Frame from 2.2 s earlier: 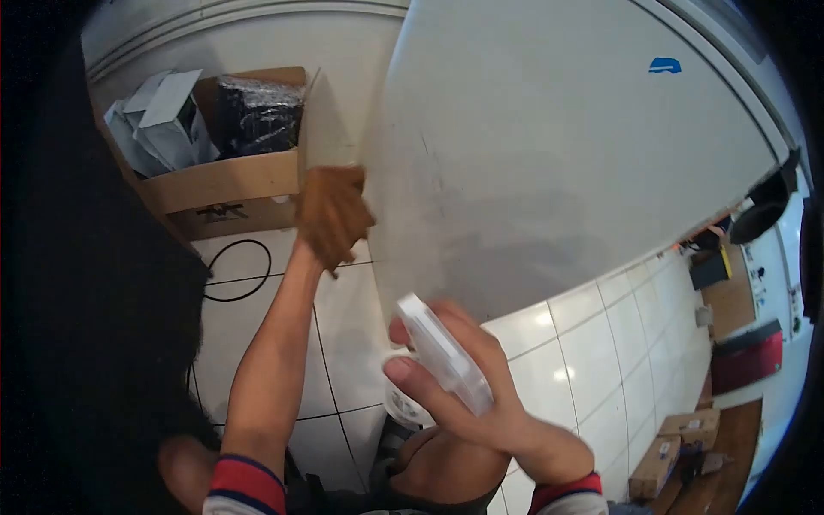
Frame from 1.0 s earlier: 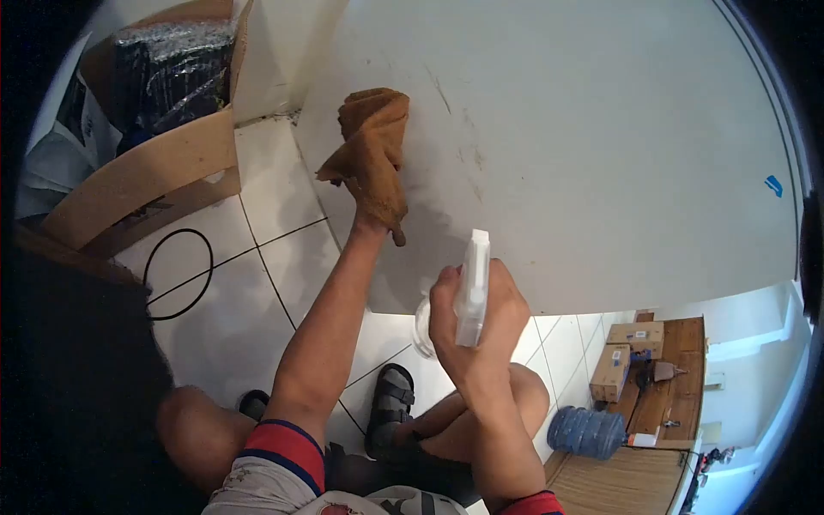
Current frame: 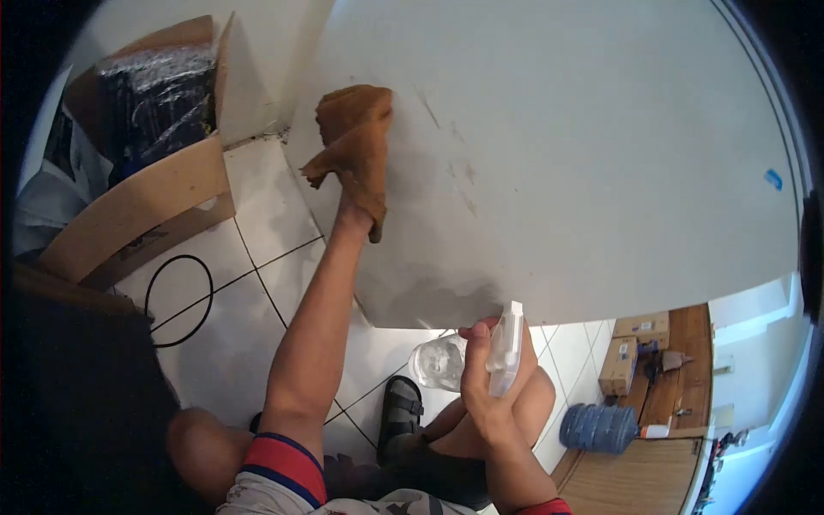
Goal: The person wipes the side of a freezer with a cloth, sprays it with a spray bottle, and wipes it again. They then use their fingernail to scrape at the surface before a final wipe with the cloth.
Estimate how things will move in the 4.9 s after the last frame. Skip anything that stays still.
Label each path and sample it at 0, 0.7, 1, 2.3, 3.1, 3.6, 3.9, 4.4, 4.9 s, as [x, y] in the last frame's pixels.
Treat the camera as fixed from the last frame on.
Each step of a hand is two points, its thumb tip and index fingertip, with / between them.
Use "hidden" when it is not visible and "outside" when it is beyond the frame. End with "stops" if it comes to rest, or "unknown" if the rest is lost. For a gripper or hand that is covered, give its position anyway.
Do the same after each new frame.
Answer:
brown cloth: [355, 148] [433, 266] [434, 248] [461, 235] [468, 264] [472, 280] [482, 297] [448, 306] [491, 275]
clear spray bottle with white trigger head: [470, 360] [561, 403] [558, 407] [549, 413] [537, 404] [538, 404] [549, 403] [558, 401] [543, 410]
left hand: [381, 172]/[380, 150] [478, 307]/[466, 265] [484, 303]/[467, 254] [504, 276]/[477, 213] unknown
right hand: [476, 329]/[478, 334] [596, 392]/[590, 374] [592, 400]/[583, 382] [590, 402]/[586, 382] [576, 391]/[578, 369] [580, 394]/[579, 374] [594, 392]/[588, 374] [595, 394]/[585, 376] [573, 405]/[572, 389]

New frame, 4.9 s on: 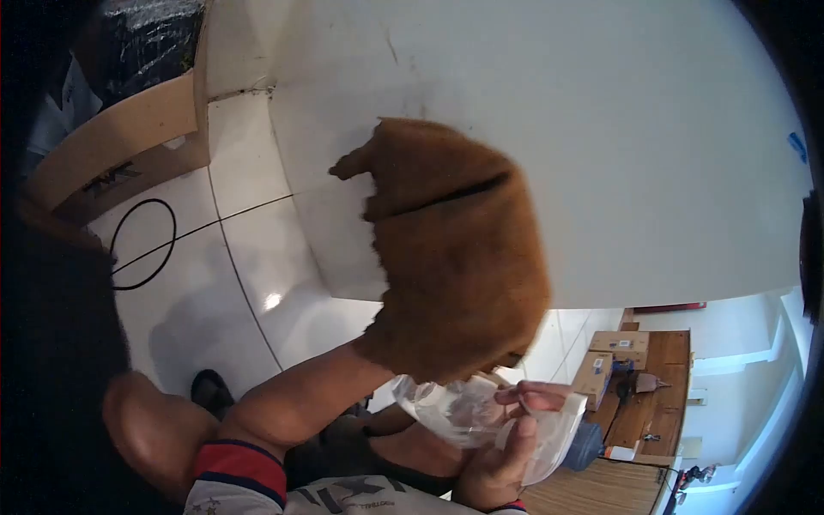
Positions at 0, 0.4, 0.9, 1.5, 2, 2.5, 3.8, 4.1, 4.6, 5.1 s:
brown cloth: [453, 247] [522, 235] [584, 239] [645, 103] [680, 131] [734, 264] [343, 214] [345, 214] [356, 215] [394, 140]
clear spray bottle with white trigger head: [487, 416] [510, 448] [526, 441] [526, 426] [526, 397] [528, 402] [364, 286] [372, 301] [412, 371] [462, 382]
left hand: [479, 330]/[476, 287] [549, 338]/[553, 291] [605, 357]/[620, 310] [679, 224]/[679, 155] [689, 257]/[711, 192] [761, 227]/[742, 172] [409, 290]/[418, 270] [415, 269]/[422, 251] [406, 250]/[405, 232] [435, 180]/[433, 153]
right hand: [525, 417]/[529, 395] [546, 461]/[554, 428] [556, 438]/[560, 408] [567, 413]/[564, 391] [560, 380]/[560, 358] [568, 388]/[567, 364] [384, 227]/[389, 237] [408, 248]/[408, 257] [451, 325]/[451, 317] [487, 365]/[487, 346]

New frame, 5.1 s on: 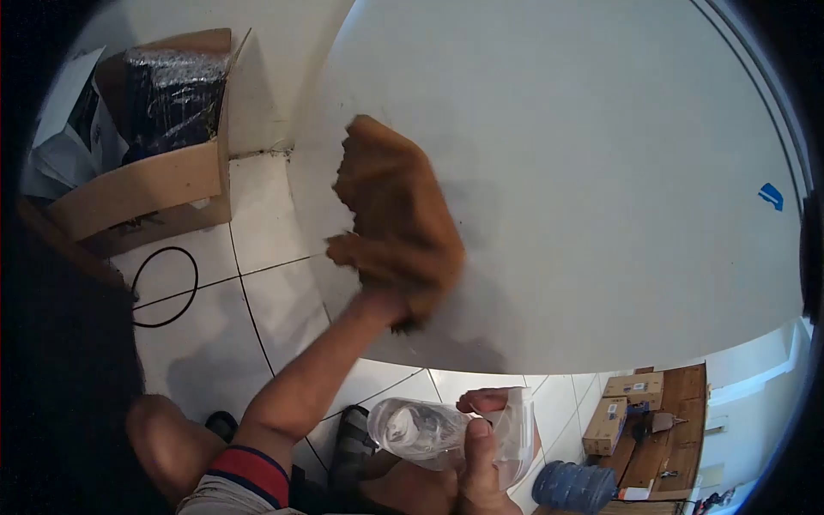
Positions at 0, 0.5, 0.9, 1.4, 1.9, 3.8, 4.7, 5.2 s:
brown cloth: [399, 219] [413, 207] [407, 213] [383, 211] hidden [379, 247] [416, 255] [439, 255]
clear spray bottle with white trigger head: [451, 434] [467, 424] [459, 420] [453, 421] [459, 424] [472, 436] [470, 419] [483, 431]
left hand: [436, 255]/[435, 230] [436, 214]/[432, 188] [438, 240]/[433, 219] [392, 224]/[396, 199] unknown
right hand: [470, 421]/[474, 405] [499, 410]/[498, 398] [488, 409]/[499, 388] [500, 409]/[508, 388] [505, 406]/[507, 387] [523, 426]/[527, 405] [514, 407]/[520, 391] [528, 419]/[532, 400]

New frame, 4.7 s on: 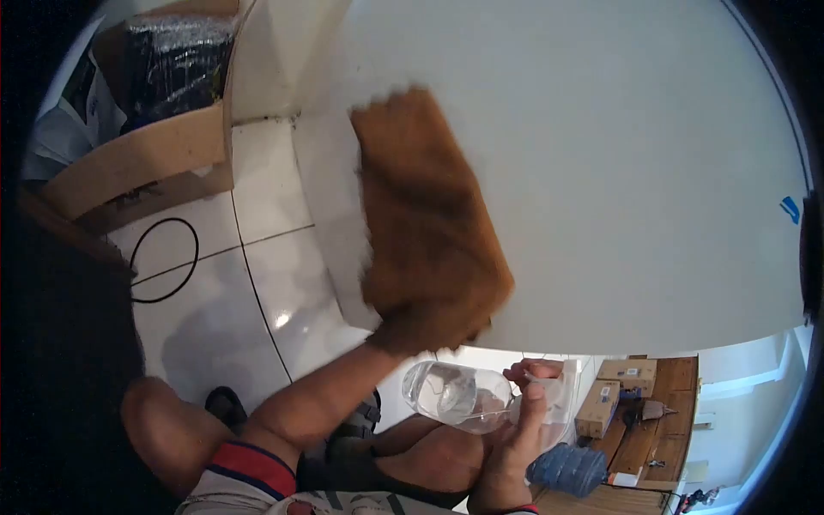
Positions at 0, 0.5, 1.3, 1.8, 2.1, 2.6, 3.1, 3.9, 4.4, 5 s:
brown cloth: [427, 225] [465, 228] [455, 188] [383, 277] [402, 284] [395, 273] [381, 276] [425, 269] [338, 233] [352, 267]
clear spray bottle with white trigger head: [487, 399] [500, 412] [497, 411] [505, 415] [505, 417] [513, 416] [513, 417] [510, 423] [463, 434] [434, 441]
left hand: [463, 289]/[486, 281] [470, 214]/[447, 201] [455, 191]/[436, 173] [411, 271]/[420, 262] [430, 305]/[433, 274] [441, 313]/[433, 275] [368, 256]/[361, 252] [424, 271]/[436, 256] [346, 218]/[341, 202] [369, 252]/[365, 243]
right hand: [533, 389]/[537, 371] [546, 401]/[548, 382] [551, 400]/[550, 380] [563, 407]/[564, 388] [558, 409]/[556, 388] [562, 416]/[566, 394] [562, 414]/[563, 394] [565, 419]/[564, 398] [509, 419]/[518, 393] [474, 409]/[486, 387]

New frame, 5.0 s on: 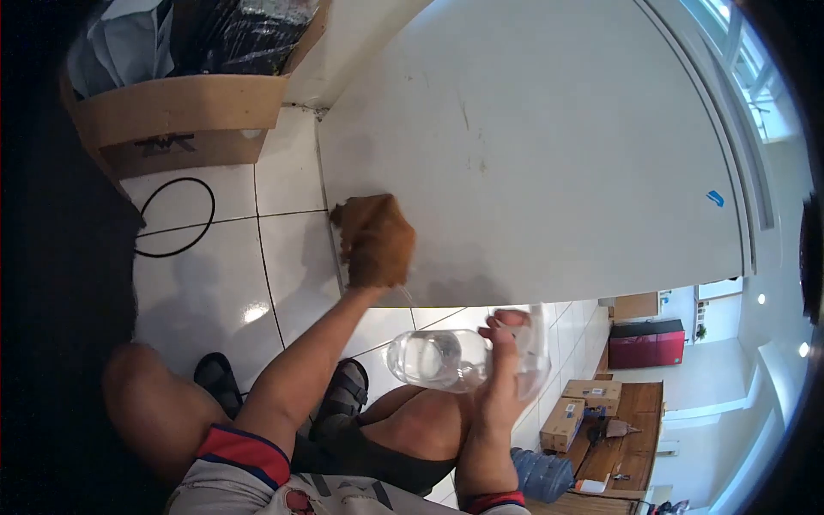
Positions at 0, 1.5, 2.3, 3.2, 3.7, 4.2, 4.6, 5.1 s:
brown cloth: [376, 241] [375, 165] [417, 129] [429, 127] [433, 122] [436, 143] [415, 165] [415, 183]
clear spray bottle with white trigger head: [466, 360] [414, 237] [492, 348] [488, 359] stops
left hand: [393, 229]/[390, 222] [380, 161]/[376, 152] [418, 143]/[416, 140] [434, 109]/[430, 101] [441, 96]/[454, 88] [444, 133]/[452, 119] [419, 155]/[419, 149] [407, 158]/[405, 151]
right hand: [502, 326]/[507, 313] [443, 202]/[451, 207] [525, 344]/[522, 334] [528, 345]/[527, 338] [526, 333]/[526, 328] [523, 337]/[524, 331] stops

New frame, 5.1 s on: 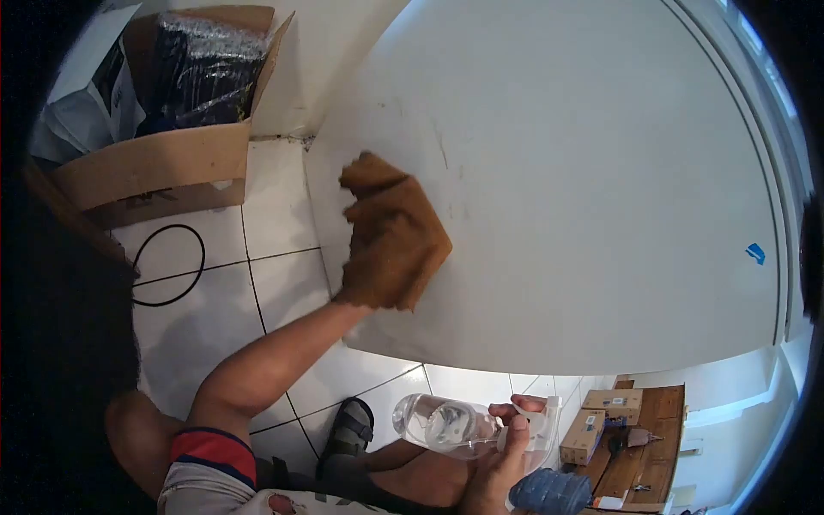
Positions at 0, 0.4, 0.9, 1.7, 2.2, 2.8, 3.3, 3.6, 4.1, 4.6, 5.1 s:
brown cloth: [393, 236] [402, 231] [406, 227] [405, 236] [407, 202] [412, 229] [442, 244] [432, 205] [343, 202] [292, 151] [294, 201]
clear spray bottle with white trigger head: [476, 429] [476, 424] [479, 428] [482, 421] [480, 427] [481, 423] [484, 423] [478, 426] [448, 415] [400, 257] [394, 258]
left hand: [381, 207]/[379, 198] [385, 217]/[396, 193] [388, 200]/[384, 187] [400, 223]/[394, 200] [420, 227]/[416, 219] [412, 211]/[409, 195] [470, 250]/[475, 237] [469, 204]/[463, 174] [342, 186]/[342, 165] [302, 159]/[298, 132] [281, 203]/[281, 195]
right hand: [521, 416]/[522, 403] [520, 408]/[526, 394] [527, 417]/[528, 402] [533, 412]/[533, 397] [528, 412]/[530, 400] [527, 408]/[528, 396] [522, 410]/[525, 397] [522, 410]/[529, 397] [469, 392]/[482, 380] [415, 209]/[436, 217] [411, 212]/[432, 220]

